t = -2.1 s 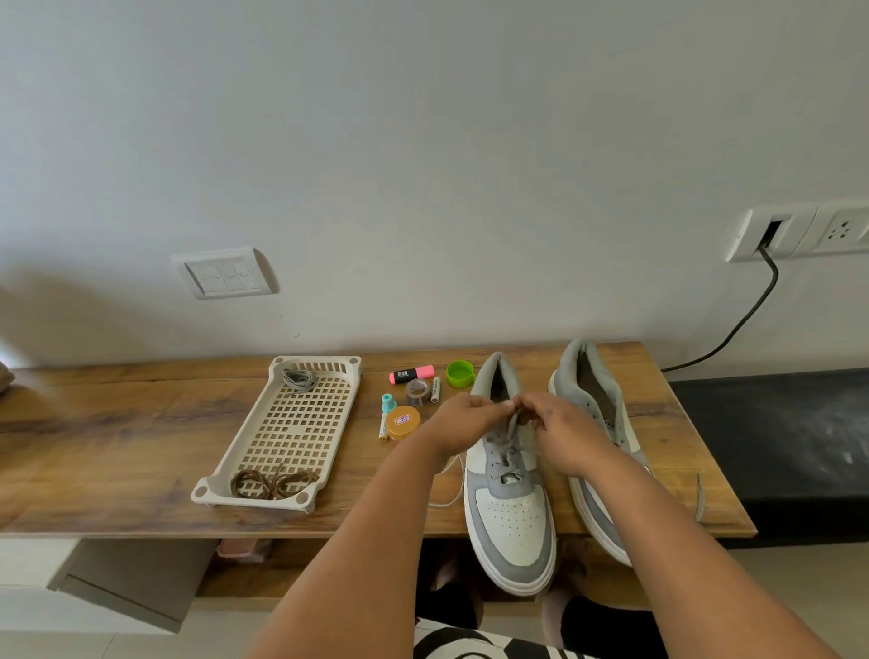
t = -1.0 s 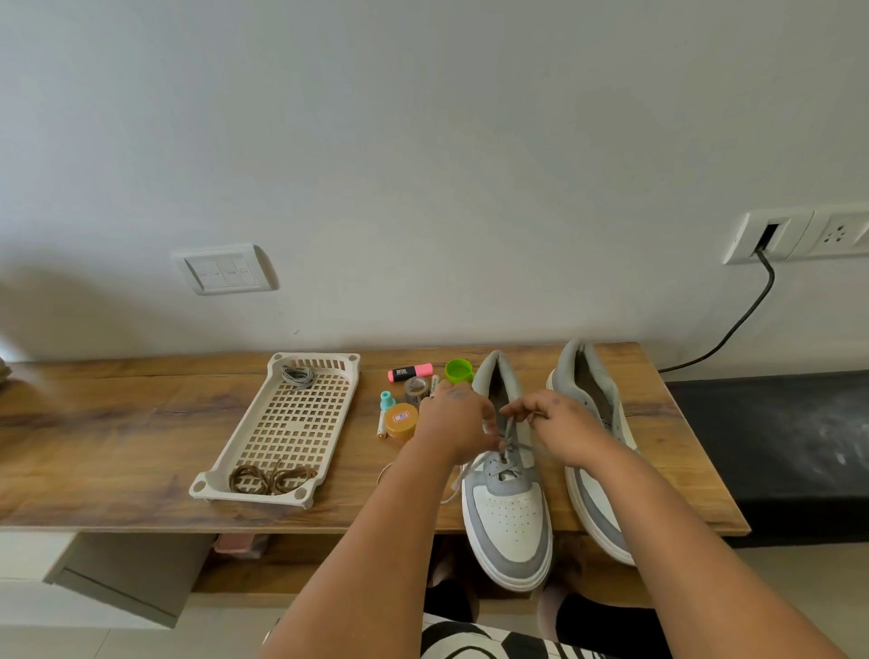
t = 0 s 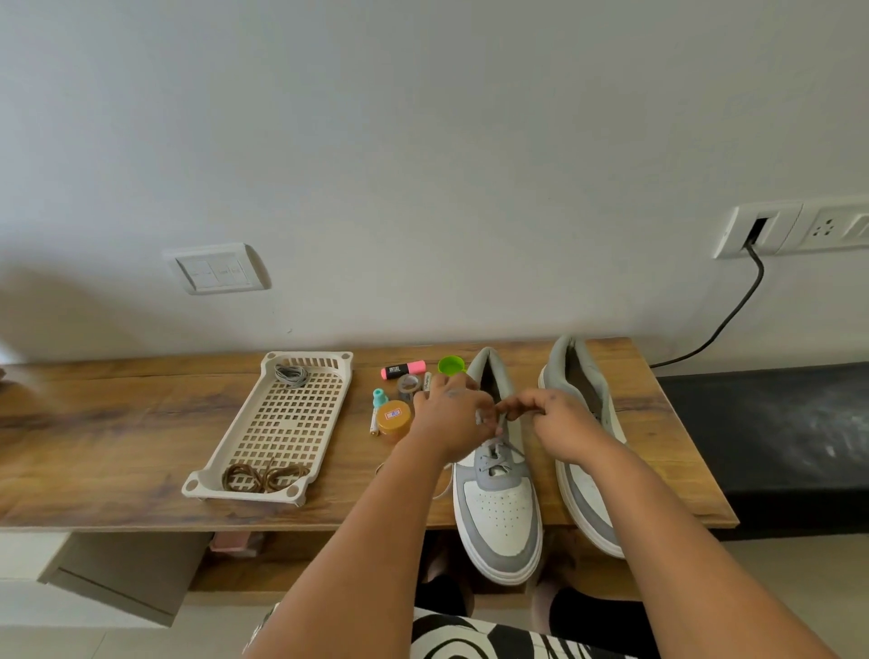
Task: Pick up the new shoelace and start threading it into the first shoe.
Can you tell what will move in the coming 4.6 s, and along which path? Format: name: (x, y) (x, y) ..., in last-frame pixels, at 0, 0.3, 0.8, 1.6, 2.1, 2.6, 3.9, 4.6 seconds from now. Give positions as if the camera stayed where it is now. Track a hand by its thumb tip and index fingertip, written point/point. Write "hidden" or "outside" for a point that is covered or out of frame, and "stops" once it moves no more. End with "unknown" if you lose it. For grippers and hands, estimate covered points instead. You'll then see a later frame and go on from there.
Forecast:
left hand: (501, 420)/(491, 418) (442, 371)/(440, 371) (486, 401)/(489, 403) (496, 406)/(496, 404) (500, 404)/(497, 404) (478, 399)/(499, 387) (467, 406)/(493, 391) (493, 421)/(472, 405)
right hand: (537, 416)/(497, 410) (517, 400)/(500, 408) (505, 413)/(509, 407) (507, 411)/(507, 407) (527, 408)/(524, 403) (535, 404)/(533, 396) (519, 408)/(529, 407) (512, 417)/(524, 403)

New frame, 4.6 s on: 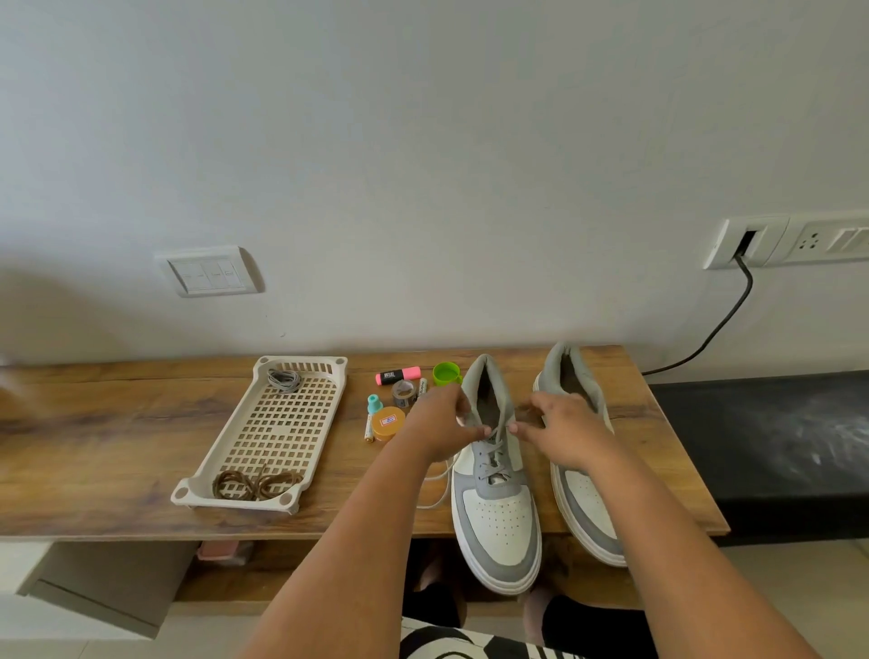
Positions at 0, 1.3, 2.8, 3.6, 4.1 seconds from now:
grey shoelace: (494, 440) (490, 436) (554, 357) (550, 334) (555, 331)
left hand: (489, 428)/(468, 412) (457, 410)/(449, 431) (562, 39)/(533, 2) outside outside
right hand: (508, 425)/(520, 410) (529, 413)/(536, 414) (604, 25)/(618, 30) outside outside

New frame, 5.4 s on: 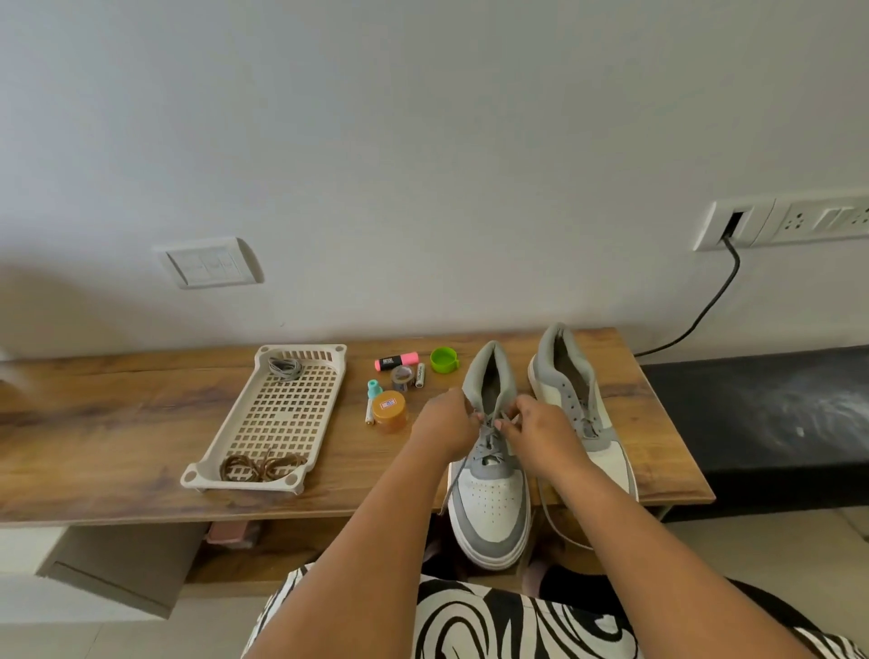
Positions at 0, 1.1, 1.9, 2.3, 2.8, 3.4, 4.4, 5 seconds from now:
grey shoelace: (489, 438) (488, 453) (494, 432) (490, 439) (492, 435) (498, 403) (492, 417) (490, 423)
left hand: (476, 411)/(464, 408) (477, 407)/(486, 419) (496, 391)/(493, 383) (493, 389)/(494, 410) (490, 389)/(493, 407) (480, 387)/(485, 407) (432, 420)/(412, 417) (485, 412)/(473, 422)
right hand: (496, 416)/(508, 423) (498, 437)/(482, 435) (505, 371)/(513, 382) (512, 393)/(511, 389) (491, 405)/(490, 392) (603, 316)/(568, 334) (526, 419)/(541, 423) (498, 420)/(510, 425)

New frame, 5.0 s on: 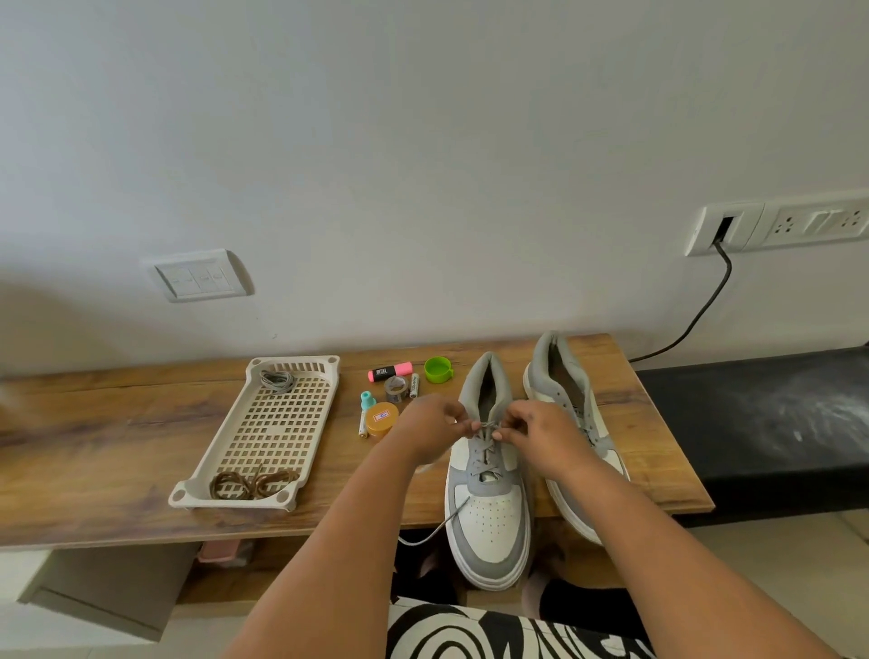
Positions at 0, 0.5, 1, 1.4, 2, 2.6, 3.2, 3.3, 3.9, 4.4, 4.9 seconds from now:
grey shoelace: (485, 435) (486, 425) (480, 440) (485, 457) (490, 440) (487, 442) (488, 433) (487, 432) (484, 435) (480, 438) (490, 427)
left hand: (480, 423)/(468, 434) (473, 421)/(465, 429) (457, 441)/(457, 433) (454, 428)/(460, 429) (481, 421)/(483, 419) (489, 395)/(494, 391) (484, 407)/(490, 416) (485, 407)/(487, 415) (438, 385)/(436, 386) (483, 413)/(487, 403) (486, 413)/(487, 408)
right hand: (493, 432)/(505, 436) (500, 422)/(513, 424) (486, 437)/(482, 454) (480, 422)/(471, 435) (510, 425)/(511, 427) (494, 393)/(495, 405) (477, 424)/(487, 413) (480, 416)/(486, 413) (516, 466)/(530, 457) (476, 424)/(493, 439) (529, 369)/(520, 381)

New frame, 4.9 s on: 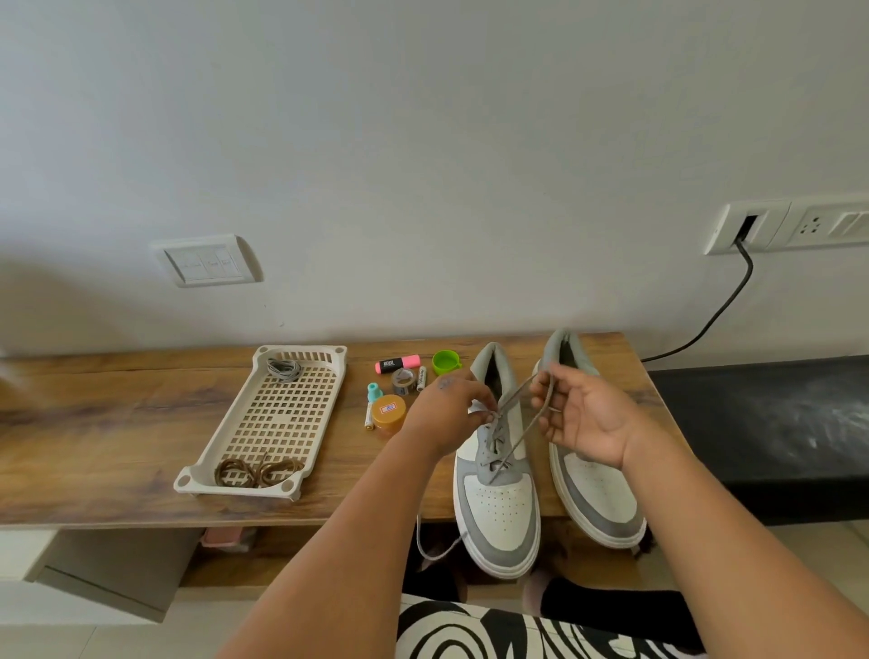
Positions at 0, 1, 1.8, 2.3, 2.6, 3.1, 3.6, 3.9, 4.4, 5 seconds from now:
left hand: (495, 409)/(497, 404) (489, 416)/(490, 406) (490, 416)/(487, 409) (487, 413)/(488, 411) (490, 413)/(488, 412) (488, 414)/(485, 411) (489, 416)/(486, 411) stops
right hand: (542, 366)/(532, 378) (501, 402)/(499, 387) (491, 409)/(503, 407) (485, 449)/(483, 439) (472, 426)/(499, 439) (497, 437)/(516, 442) (529, 432)/(544, 443) (512, 401)/(507, 392) (498, 409)/(490, 403) (506, 400)/(517, 380)

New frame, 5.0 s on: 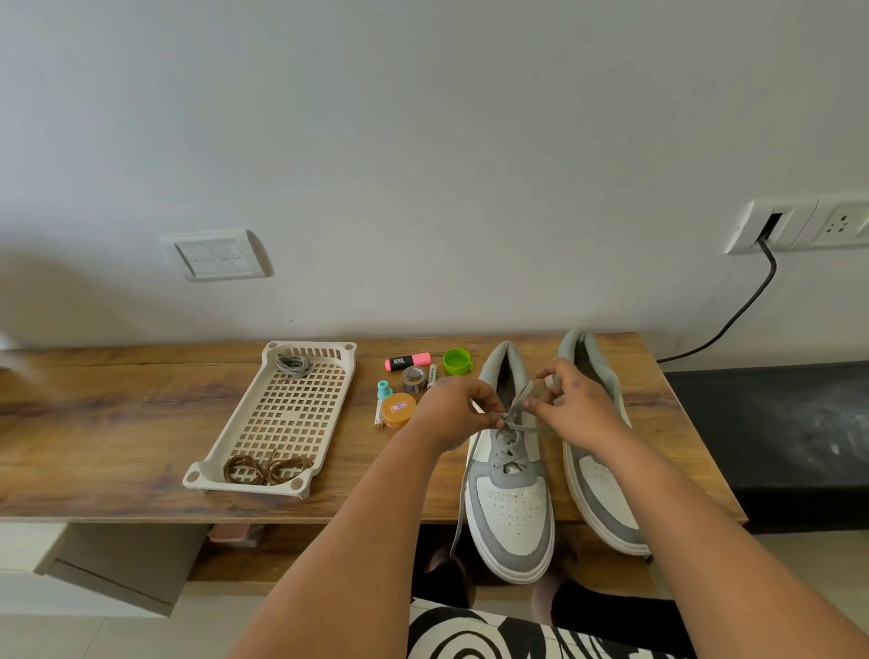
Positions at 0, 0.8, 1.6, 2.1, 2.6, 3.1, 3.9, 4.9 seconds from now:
grey shoelace: (511, 424) (507, 436) (508, 442) (512, 432) (511, 432) (509, 430) (502, 427) (492, 417)
left hand: (503, 422)/(500, 414) (507, 421)/(504, 415) (504, 422)/(506, 415) (504, 420)/(502, 413) (503, 422)/(504, 414) (503, 419)/(501, 416) (499, 416)/(501, 413) (500, 395)/(494, 402)
right hand: (520, 400)/(531, 381) (510, 453)/(533, 474) (535, 459)/(548, 457) (523, 431)/(515, 406) (546, 364)/(536, 409) (508, 408)/(514, 425) (509, 425)/(520, 443) (488, 434)/(515, 441)

